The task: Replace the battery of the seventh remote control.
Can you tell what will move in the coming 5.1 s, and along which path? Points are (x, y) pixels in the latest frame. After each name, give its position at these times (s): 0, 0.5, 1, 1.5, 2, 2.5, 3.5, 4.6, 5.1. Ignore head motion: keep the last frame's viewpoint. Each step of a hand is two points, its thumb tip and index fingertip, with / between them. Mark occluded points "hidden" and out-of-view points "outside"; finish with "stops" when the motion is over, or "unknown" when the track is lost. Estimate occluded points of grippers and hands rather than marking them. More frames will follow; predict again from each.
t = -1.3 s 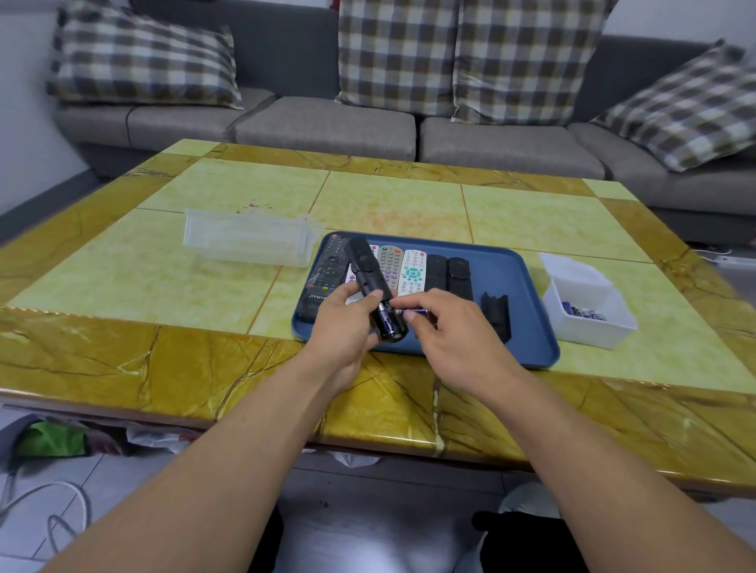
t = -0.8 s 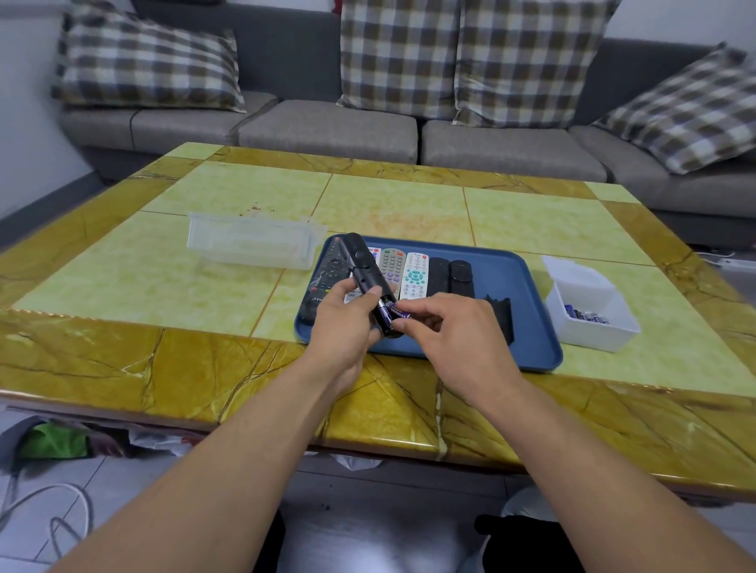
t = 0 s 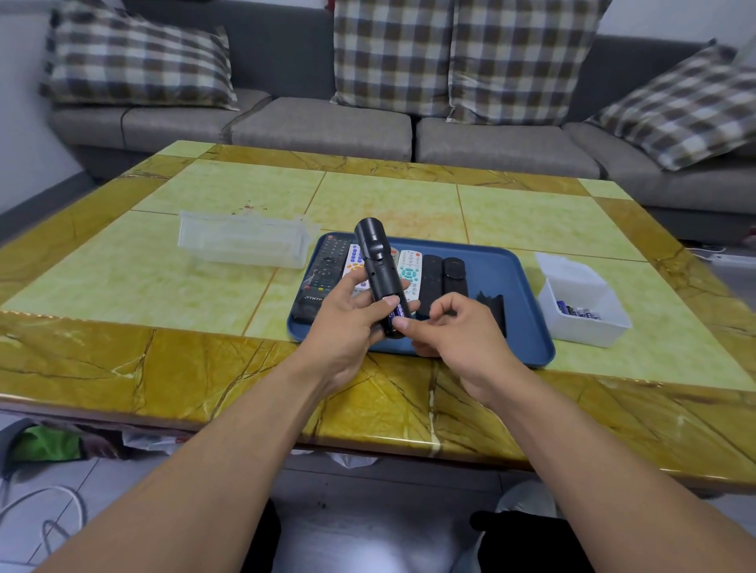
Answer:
slim black remote control: (383, 275) (370, 290) (371, 288) (371, 286) (375, 284) (376, 288) (370, 295) (484, 290) (479, 292)
blue and silver battery: (398, 315) (390, 328) (392, 324) hidden hidden hidden hidden hidden hidden
black remote battery cover: (493, 312) (495, 306) (498, 301) (389, 314) (391, 313) (394, 313) (389, 313) hidden hidden
left hand: (394, 301)/(388, 272) (385, 309)/(368, 283) (376, 294)/(372, 285) (385, 286)/(375, 283) (390, 284)/(382, 281) (389, 290)/(382, 279) (380, 292)/(333, 251) (394, 319)/(378, 286) (394, 319)/(383, 290)
right hand: (395, 324)/(429, 319) (460, 294)/(470, 293) (521, 323)/(512, 321) (394, 329)/(404, 316) (394, 318)/(391, 330) (398, 317)/(392, 324) (399, 328)/(389, 318) (489, 294)/(496, 293) (488, 297)/(495, 306)

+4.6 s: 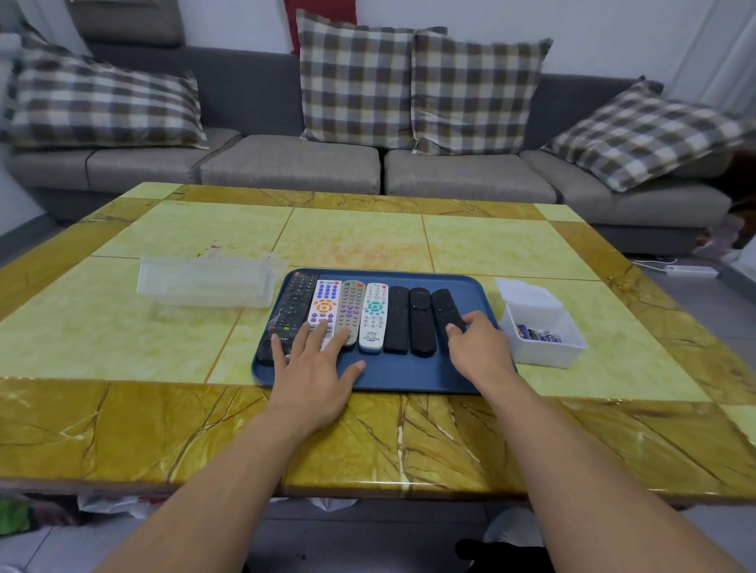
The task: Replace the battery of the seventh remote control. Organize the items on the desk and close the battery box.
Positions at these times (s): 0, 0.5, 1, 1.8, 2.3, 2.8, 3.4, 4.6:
white lidded battery box: (541, 336) (541, 336) (541, 336) (539, 335) (549, 334) (558, 334) (555, 332) (518, 330)
clear plastic box: (208, 281) (208, 281) (208, 281) (208, 281) (208, 281) (208, 281) hidden (224, 286)
left hand: (361, 354)/(344, 321) (361, 354)/(349, 325) (363, 353)/(349, 327) (526, 374)/(530, 322) (527, 353)/(532, 331) (526, 355)/(530, 325) (519, 377)/(527, 324) (206, 294)/(202, 271)
right hand: (453, 323)/(461, 321) (453, 325)/(462, 333) (419, 334)/(421, 313) (568, 311)/(577, 299) (567, 308)/(580, 289) (561, 340)/(554, 300) (569, 377)/(557, 320) (251, 246)/(262, 235)

